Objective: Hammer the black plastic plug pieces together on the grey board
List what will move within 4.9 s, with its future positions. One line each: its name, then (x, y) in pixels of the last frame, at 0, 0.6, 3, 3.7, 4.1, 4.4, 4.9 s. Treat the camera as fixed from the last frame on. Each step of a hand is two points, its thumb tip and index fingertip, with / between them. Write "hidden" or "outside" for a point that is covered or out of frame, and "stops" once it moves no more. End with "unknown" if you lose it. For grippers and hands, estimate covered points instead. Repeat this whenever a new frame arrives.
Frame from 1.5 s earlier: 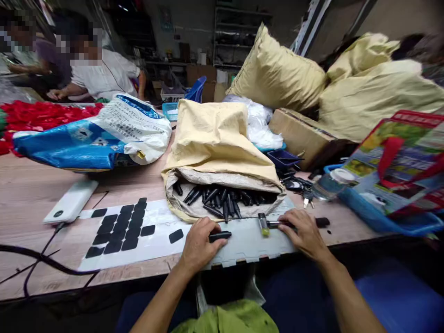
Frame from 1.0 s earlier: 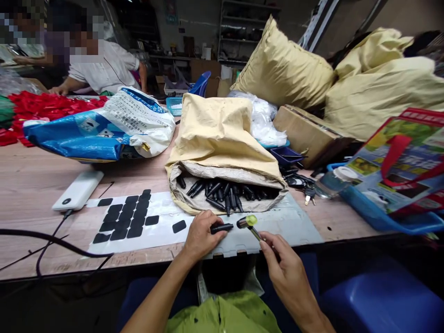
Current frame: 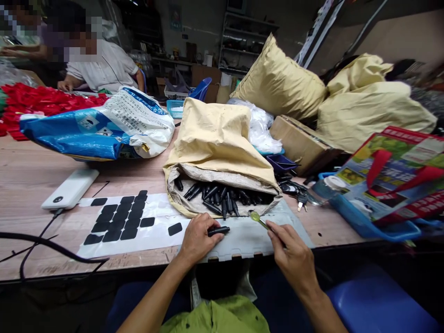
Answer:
small mallet with yellow tip and black handle: (280, 240) (282, 222) stops
grey-white woven sack: (222, 283) (222, 283) (210, 286) (217, 283) (219, 281) (220, 289) (220, 289)
black plastic plug piece: (217, 231) (224, 241) hidden hidden hidden hidden hidden
left hand: (220, 234)/(219, 229) (225, 244)/(227, 241) (174, 270)/(174, 264) (174, 271)/(162, 289) unknown
right hand: (273, 233)/(267, 220) (276, 223)/(269, 217) (249, 259)/(249, 263) (263, 268)/(263, 275) (269, 280)/(260, 269) (271, 268)/(270, 270) (275, 224)/(270, 216)

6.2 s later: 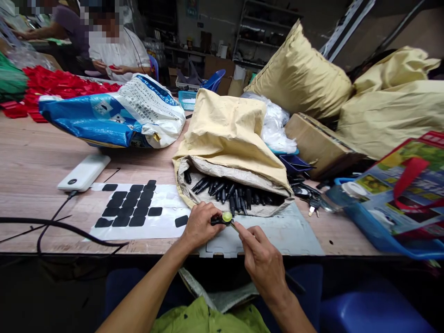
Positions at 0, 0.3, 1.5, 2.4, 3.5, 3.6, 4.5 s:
small mallet with yellow tip and black handle: (255, 244) (259, 247) (292, 231) (291, 229) (281, 242) (269, 244) (289, 238)
black plastic plug piece: hidden hidden hidden (218, 190) (222, 225) stops
left hand: (223, 225)/(223, 219) (223, 225)/(222, 219) (225, 223)/(221, 231) (225, 193)/(221, 190) (225, 228)/(224, 223) stops
right hand: (249, 237)/(237, 220) (254, 236)/(244, 220) (285, 225)/(282, 218) (286, 225)/(282, 218) (272, 230)/(265, 218) (261, 232)/(253, 219) (280, 229)/(273, 219)

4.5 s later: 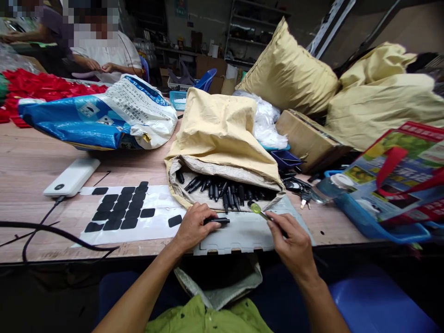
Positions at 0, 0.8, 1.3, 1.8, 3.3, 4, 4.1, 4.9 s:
small mallet with yellow tip and black handle: (280, 230) (287, 218) stops
black plastic plug piece: (216, 220) (217, 218) (216, 217) (226, 244) (219, 276) hidden hidden hidden
black plastic plug piece: hidden hidden hidden hidden hidden (205, 183) (204, 184) (220, 231)
left hand: (218, 223)/(218, 220) (216, 213)/(211, 224) (214, 211)/(210, 225) (224, 236)/(217, 251) (212, 283)/(205, 292) (211, 183)/(206, 182) (208, 184)/(204, 184) (226, 233)/(225, 231)
right hand: (271, 223)/(264, 213) (277, 217)/(272, 212) (275, 216)/(271, 205) (222, 251)/(227, 244) (229, 282)/(228, 277) (225, 302)/(223, 291) (226, 303)/(224, 291) (222, 240)/(222, 237)

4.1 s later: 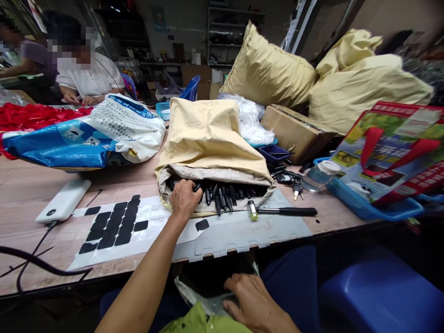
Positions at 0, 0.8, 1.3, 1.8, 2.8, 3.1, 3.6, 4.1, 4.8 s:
small mallet with yellow tip and black handle: (280, 211) (280, 211) (280, 211) (280, 211) (278, 212) (283, 221) (247, 247) (274, 238) (281, 215)
black plastic plug piece: (195, 189) (211, 234) (219, 239) (218, 248) (214, 228) (214, 229) (214, 229) (215, 230) (217, 231)
left hand: (199, 189)/(196, 189) (215, 235)/(216, 233) (222, 245)/(229, 246) (223, 257)/(225, 246) (214, 232)/(215, 226) (216, 232)/(215, 226) (216, 234)/(214, 228) stops
right hand: (228, 306)/(227, 294) (214, 243)/(214, 239) (219, 239)/(212, 231) (220, 250)/(218, 240) (274, 215)/(272, 208) (273, 217)/(273, 217) (243, 240)/(232, 227) (263, 229)/(257, 219) (223, 240)/(221, 228)

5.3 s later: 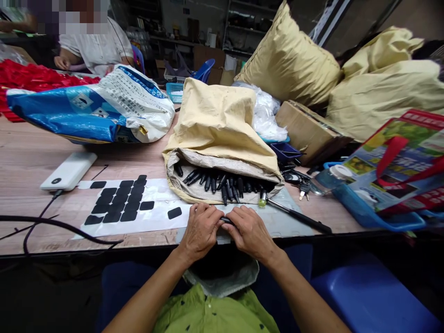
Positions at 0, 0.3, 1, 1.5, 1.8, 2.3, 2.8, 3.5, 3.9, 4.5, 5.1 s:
small mallet with yellow tip and black handle: (291, 213) (291, 213) (290, 212) (269, 233) (266, 241) (271, 236) (272, 235) (268, 238) (262, 239) (255, 242) (298, 215)
right hand: (223, 224)/(227, 223) (221, 222)/(223, 225) (279, 207)/(282, 200) (264, 225)/(254, 213) (263, 234)/(251, 215) (267, 228)/(258, 212) (265, 230)/(257, 215) (263, 232)/(254, 216) (259, 234)/(249, 217) (253, 235)/(242, 219) (286, 208)/(283, 200)

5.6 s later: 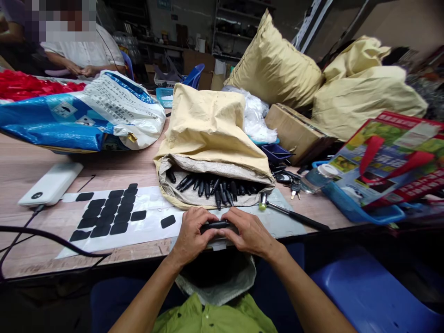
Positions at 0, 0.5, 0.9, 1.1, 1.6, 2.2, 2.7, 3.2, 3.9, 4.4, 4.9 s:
black plastic plug piece: (216, 226) (215, 228) (221, 232) (219, 233) (217, 242) (222, 239) (216, 237) (220, 242) (222, 255) (221, 253) (219, 252)
left hand: (220, 228)/(218, 222) (213, 227)/(217, 226) (214, 229)/(219, 227) (215, 234)/(221, 229) (228, 225)/(217, 244) (214, 221)/(215, 234) (206, 231)/(208, 229) (214, 242)/(220, 238) (212, 254)/(215, 262) (216, 258)/(221, 250) (219, 256)/(224, 247)
right hand: (221, 230)/(221, 224) (219, 230)/(222, 233) (218, 236)/(223, 233) (218, 239)/(221, 236) (212, 258)/(213, 253) (216, 244)/(228, 252) (218, 248)/(220, 245) (223, 249)/(225, 248) (219, 264)/(226, 265) (225, 261)/(224, 254) (224, 259)/(223, 250)

